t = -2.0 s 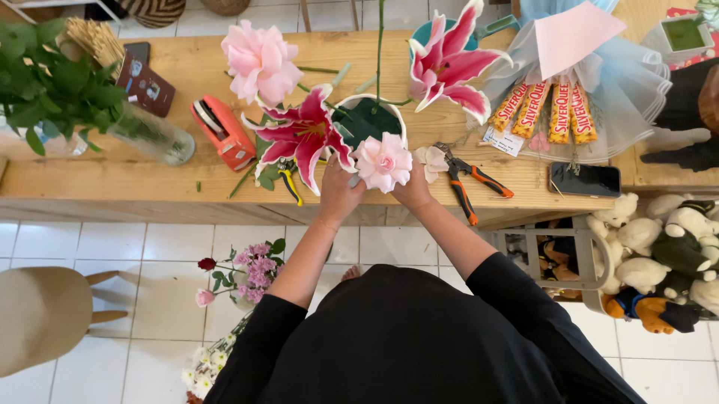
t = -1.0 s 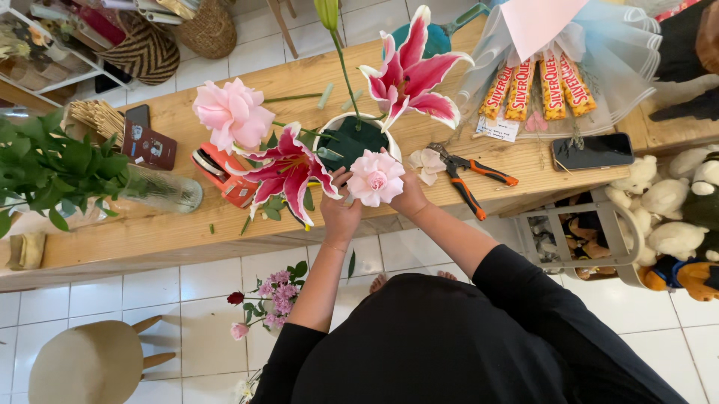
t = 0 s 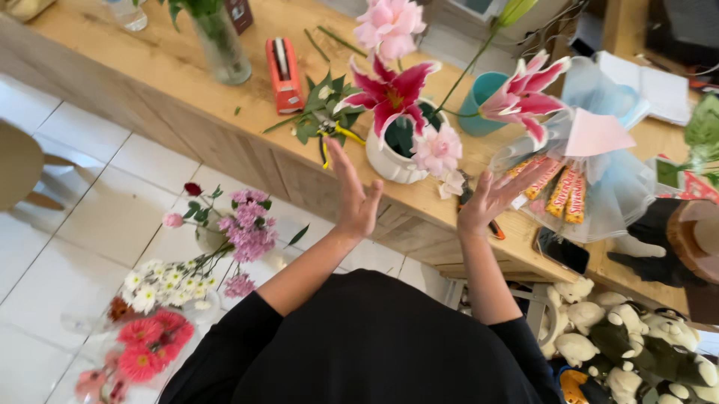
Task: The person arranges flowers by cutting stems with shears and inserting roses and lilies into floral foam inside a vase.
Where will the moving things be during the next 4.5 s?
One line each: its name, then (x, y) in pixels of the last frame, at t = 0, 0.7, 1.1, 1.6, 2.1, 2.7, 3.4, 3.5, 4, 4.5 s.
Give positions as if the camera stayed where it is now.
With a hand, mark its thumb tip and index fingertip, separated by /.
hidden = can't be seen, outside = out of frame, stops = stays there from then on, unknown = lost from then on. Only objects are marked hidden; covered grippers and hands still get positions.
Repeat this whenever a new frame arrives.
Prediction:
pink rose with long stem: (173, 220) (173, 220) (173, 220) (179, 227) (175, 227) (113, 111) (209, 13) (183, 0) (148, 47) (156, 64)
left hand: (379, 181)/(334, 140) (225, 207)/(210, 202) (216, 232)/(215, 230) (196, 226)/(195, 232) (185, 230)/(186, 235) (129, 136)/(119, 131) (239, 73)/(237, 72) (215, 61)/(218, 62) (192, 84)/(188, 72) (193, 95)/(192, 79)
right hand: (489, 166)/(555, 161) (410, 207)/(440, 191) (374, 276)/(359, 268) (367, 263)/(365, 261) (372, 260)/(368, 255) (295, 207)/(288, 204) (315, 166)/(297, 169) (315, 175)/(308, 180) (283, 130)/(314, 91) (247, 116)/(241, 116)

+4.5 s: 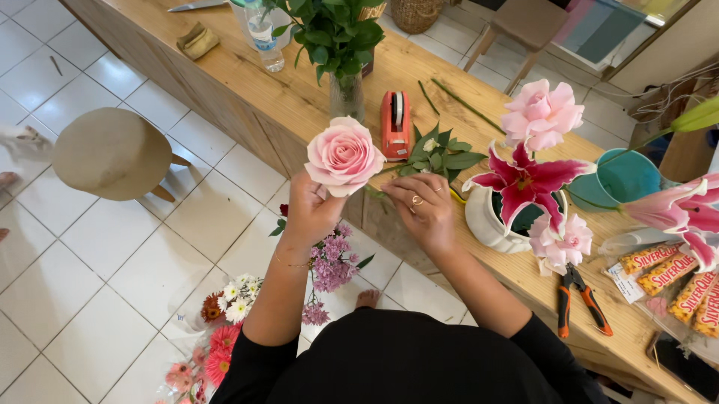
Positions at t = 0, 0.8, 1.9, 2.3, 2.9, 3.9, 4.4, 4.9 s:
pink rose with long stem: (343, 157) (381, 142) (631, 252) outside (715, 310) outside outside outside
orange and black shears: (577, 294) (577, 294) (577, 294) (577, 294) (580, 337) (640, 390) (656, 391) (675, 391)
left hand: (360, 180)/(363, 166) (382, 173)/(377, 176) (519, 293)/(548, 265) (576, 305)/(585, 304) (553, 300)/(559, 297) (598, 336)/(611, 336) (603, 342)/(602, 357) (603, 344)/(603, 362)
right hand: (388, 190)/(385, 190) (396, 196)/(397, 193) (475, 272)/(472, 277) (554, 309)/(576, 300) (567, 370)/(579, 353) outside/(652, 394) outside/(667, 399) outside/(676, 401)

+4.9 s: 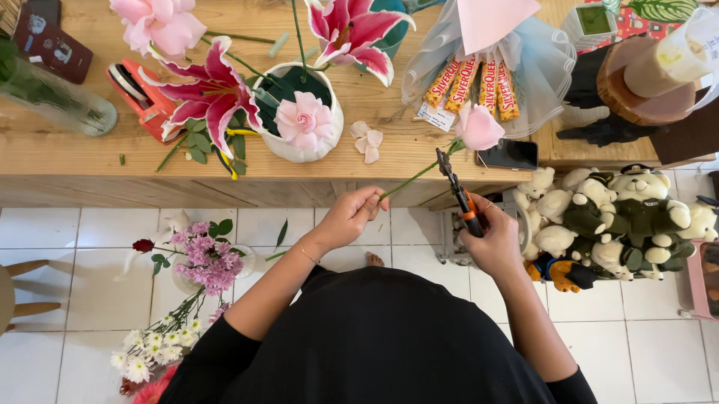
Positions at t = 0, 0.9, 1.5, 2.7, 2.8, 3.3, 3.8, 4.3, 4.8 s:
pink rose with long stem: (477, 128) (465, 116) (458, 116) (323, 109) (329, 103) (405, 101) (364, 115) (235, 160) (185, 197)
orange and black shears: (460, 193) (446, 208) (442, 199) (406, 142) (402, 145) (397, 150) stops
left hand: (375, 197)/(384, 211) (371, 192)/(377, 207) (372, 194)/(379, 204) (317, 195)/(322, 185) (320, 192)/(323, 182) (355, 192)/(363, 184) (336, 206)/(344, 189) (253, 209)/(246, 182) (213, 227)/(206, 202)
right hand: (469, 235)/(465, 200) (462, 241)/(456, 204) (457, 233)/(454, 195) (387, 156)/(416, 137) (388, 138)/(397, 122) (378, 152)/(423, 132) (351, 147)/(363, 163) (253, 194)/(254, 211) (199, 250)/(196, 238)

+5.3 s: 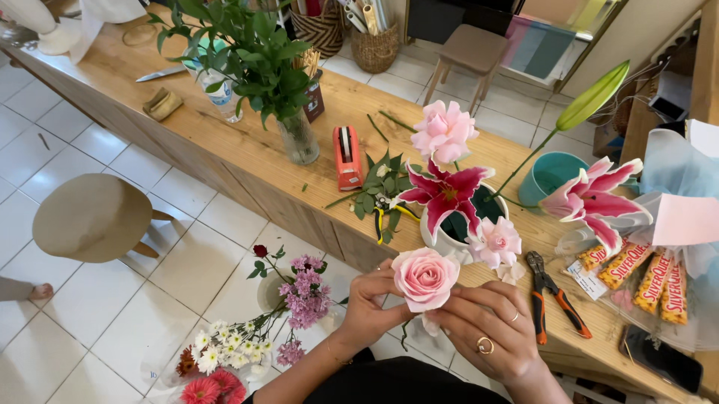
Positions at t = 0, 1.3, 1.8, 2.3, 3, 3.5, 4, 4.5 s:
pink rose with long stem: (425, 278) (349, 231) (339, 228) (422, 245) (539, 285) (584, 304) (585, 294) (577, 293)
left hand: (425, 305)/(420, 298) (359, 253)/(354, 247) (343, 244)/(341, 237) (407, 261)/(404, 256) (507, 298)/(504, 296) (546, 320)/(545, 317) (544, 310)/(544, 305) (549, 316)/(543, 308)
right hand: (435, 315)/(433, 310) (376, 287)/(379, 280) (375, 240)/(384, 218) (418, 266)/(431, 270) (539, 338)/(521, 325) (595, 370)/(571, 356) (615, 368)/(599, 375) (570, 337)/(630, 332)

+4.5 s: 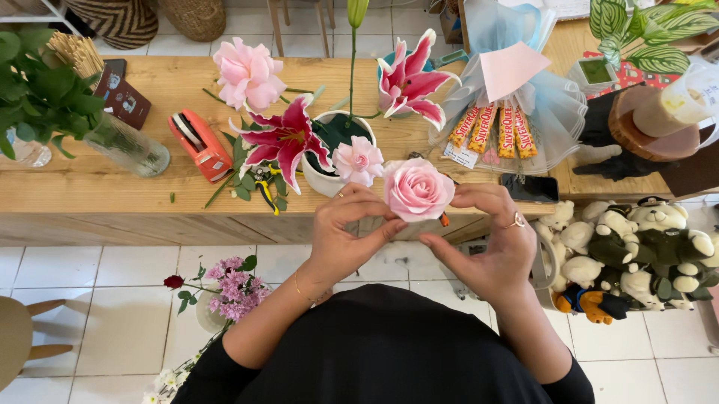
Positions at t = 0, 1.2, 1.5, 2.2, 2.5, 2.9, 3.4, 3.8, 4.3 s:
pink rose with long stem: (418, 190) (420, 208) (414, 202) (389, 190) (390, 194) (397, 194) (401, 200) (398, 201) (393, 199)
left hand: (406, 221)/(398, 217) (403, 240)/(392, 239) (407, 239)/(395, 236) (383, 222)/(369, 218) (378, 216)/(366, 208) (380, 219)/(368, 210) (387, 225)/(372, 221) (384, 228)/(373, 226) (382, 224)/(367, 221)
right hand: (423, 232)/(459, 204) (416, 245)/(417, 248) (434, 248)/(423, 249) (437, 222)/(442, 230) (398, 233)/(420, 216) (388, 224)/(398, 233) (395, 240)/(394, 243) (407, 253)/(396, 254) (400, 250)/(396, 264)

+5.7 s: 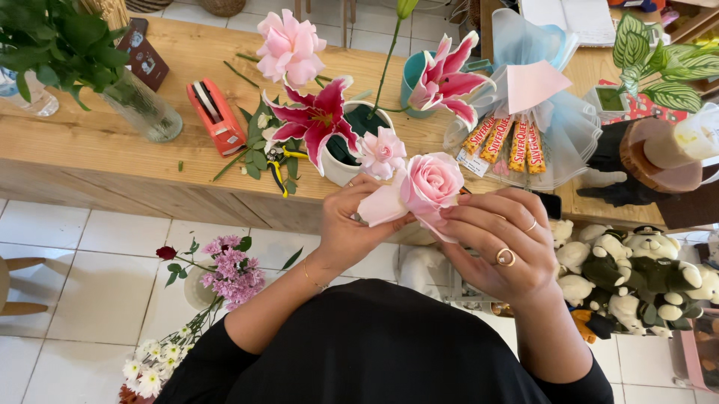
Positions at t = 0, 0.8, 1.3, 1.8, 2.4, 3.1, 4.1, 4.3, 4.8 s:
pink rose with long stem: (430, 185) (439, 193) (435, 189) (427, 181) (441, 181) (446, 187) (449, 197) stops
left hand: (415, 217)/(400, 210) (424, 226)/(415, 218) (421, 221)/(412, 210) (405, 219)/(401, 205) (418, 217)/(405, 216) (417, 217)/(414, 211) (423, 229)/(420, 225) (422, 228)/(419, 223) (417, 223)/(413, 215)
right hand: (441, 231)/(446, 228) (444, 239)/(442, 242) (457, 230)/(448, 247) (530, 231)/(529, 224) (443, 207)/(473, 204) (443, 216)/(455, 223) (455, 239)/(450, 242) (454, 244)/(445, 246) (469, 237)/(465, 256)

